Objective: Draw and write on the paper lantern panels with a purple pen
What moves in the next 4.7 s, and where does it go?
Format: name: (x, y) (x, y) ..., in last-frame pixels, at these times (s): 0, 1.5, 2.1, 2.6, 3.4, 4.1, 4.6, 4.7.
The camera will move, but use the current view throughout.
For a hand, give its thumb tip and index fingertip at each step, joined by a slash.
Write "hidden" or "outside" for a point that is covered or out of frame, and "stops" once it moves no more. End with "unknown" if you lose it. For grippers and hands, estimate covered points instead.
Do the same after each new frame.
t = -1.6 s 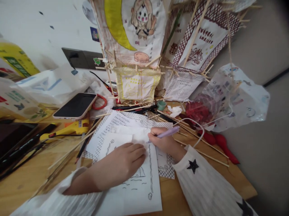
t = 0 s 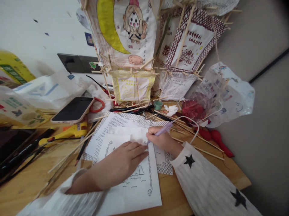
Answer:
purple pen: (161, 131) (162, 131) (162, 130) (166, 129) (163, 134) (164, 137) (173, 129) (172, 127)
paper panel with mountain sketch and wavy border: (134, 170) (134, 170) (134, 170) (134, 170) (131, 156) (136, 150) (136, 136) (134, 133)
left hand: (142, 159)/(149, 154) (141, 160)/(149, 155) (140, 160)/(149, 155) (140, 160)/(150, 155) (128, 138)/(129, 128) (114, 123)/(113, 118) (124, 129)/(124, 126) (121, 126)/(120, 124)
right hand: (148, 134)/(155, 138) (147, 133)/(154, 138) (148, 132)/(155, 138) (150, 128)/(156, 136) (150, 123)/(146, 123) (153, 122)/(153, 120) (162, 116)/(161, 113) (159, 116)/(158, 113)

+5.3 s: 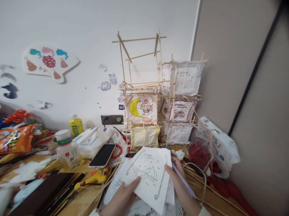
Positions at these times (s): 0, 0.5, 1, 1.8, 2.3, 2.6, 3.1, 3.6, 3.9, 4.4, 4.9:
purple pen: (182, 179) (186, 169) (180, 180) (173, 176) (162, 185) (162, 178) (157, 184) stops
paper panel with mountain sketch and wavy border: (149, 175) (160, 202) (157, 190) (162, 209) outside outside outside outside stops
left hand: (140, 177)/(142, 170) (146, 190)/(147, 186) (140, 181)/(147, 185) (146, 190)/(142, 201) (145, 196)/(143, 199) (141, 198)/(145, 191) (139, 196)/(146, 186) stops
right hand: (167, 165)/(168, 157) (170, 165)/(168, 164) (165, 170)/(166, 168) (154, 166)/(149, 167) (147, 184)/(146, 182) (149, 177)/(154, 189) (145, 184)/(151, 194) stops

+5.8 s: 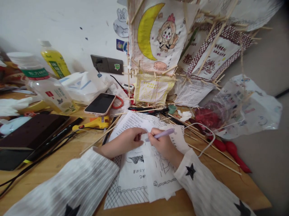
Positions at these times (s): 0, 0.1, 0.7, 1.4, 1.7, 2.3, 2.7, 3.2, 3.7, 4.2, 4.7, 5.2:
purple pen: (161, 134) (161, 134) (161, 133) (162, 135) (162, 136) (162, 136) (163, 136) (162, 135) (176, 132) (162, 135) stops
paper panel with mountain sketch and wavy border: (162, 166) (162, 166) (162, 166) (162, 165) (162, 165) (162, 165) (162, 165) (162, 165) (162, 159) stops
right hand: (149, 134)/(155, 142) (149, 134)/(155, 142) (149, 134)/(156, 141) (150, 136)/(156, 142) (150, 137)/(157, 142) (150, 137)/(157, 142) (150, 136)/(157, 142) (150, 136)/(157, 141) (159, 129)/(158, 133) (148, 135)/(154, 142) stops

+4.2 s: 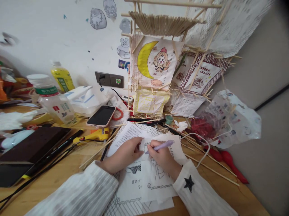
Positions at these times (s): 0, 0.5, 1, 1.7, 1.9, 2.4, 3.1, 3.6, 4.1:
purple pen: (160, 146) (160, 146) (159, 146) (159, 146) (163, 145) (171, 148) (159, 147) stops
paper panel with mountain sketch and wavy border: (159, 171) (159, 171) (159, 171) (159, 171) (159, 171) (160, 162) (159, 164) stops
left hand: (141, 152)/(143, 149) (139, 152)/(143, 149) (139, 152)/(143, 149) (140, 152)/(142, 150) (142, 154)/(143, 151) (141, 153)/(145, 144) (139, 153)/(141, 151) (139, 153)/(139, 152) (138, 153)/(139, 152)
right hand: (146, 146)/(152, 154) (148, 146)/(154, 153) (148, 147)/(154, 154) (148, 146)/(154, 153) (151, 143)/(154, 152) (154, 142)/(154, 141) (148, 146)/(153, 152) stops

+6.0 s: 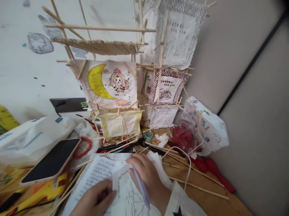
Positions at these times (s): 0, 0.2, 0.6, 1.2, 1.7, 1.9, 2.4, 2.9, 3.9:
purple pen: (141, 187) (144, 182) (149, 184) (147, 184) (137, 181) (136, 183) stops
paper panel with mountain sketch and wavy border: (135, 197) (136, 206) (135, 212) (133, 208) (138, 208) stops
left hand: (118, 191)/(108, 200) (118, 193)/(108, 201) (118, 191)/(113, 199) (115, 188)/(111, 195) (113, 201)/(108, 204) (111, 203)/(108, 204) (112, 203)/(108, 206) (113, 207)/(110, 204) (114, 206)/(110, 204)
right hand: (130, 168)/(125, 163) (133, 169)/(129, 161) (127, 179)/(126, 178) (125, 185)/(123, 182) (120, 189)/(127, 199) (119, 190)/(128, 197) stops

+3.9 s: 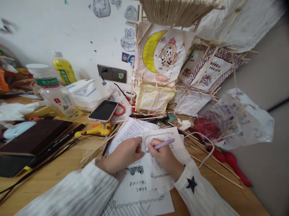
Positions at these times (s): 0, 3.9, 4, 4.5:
purple pen: (161, 145) hidden (274, 172) (177, 150)
paper panel with mountain sketch and wavy border: (161, 162) (161, 141) (160, 143) (167, 143)
left hand: (142, 153)/(140, 151) (146, 144)/(145, 140) (144, 141)/(145, 138) (152, 148)/(148, 126)
right hand: (148, 145)/(155, 152) outside (271, 168)/(216, 169) (161, 147)/(157, 152)

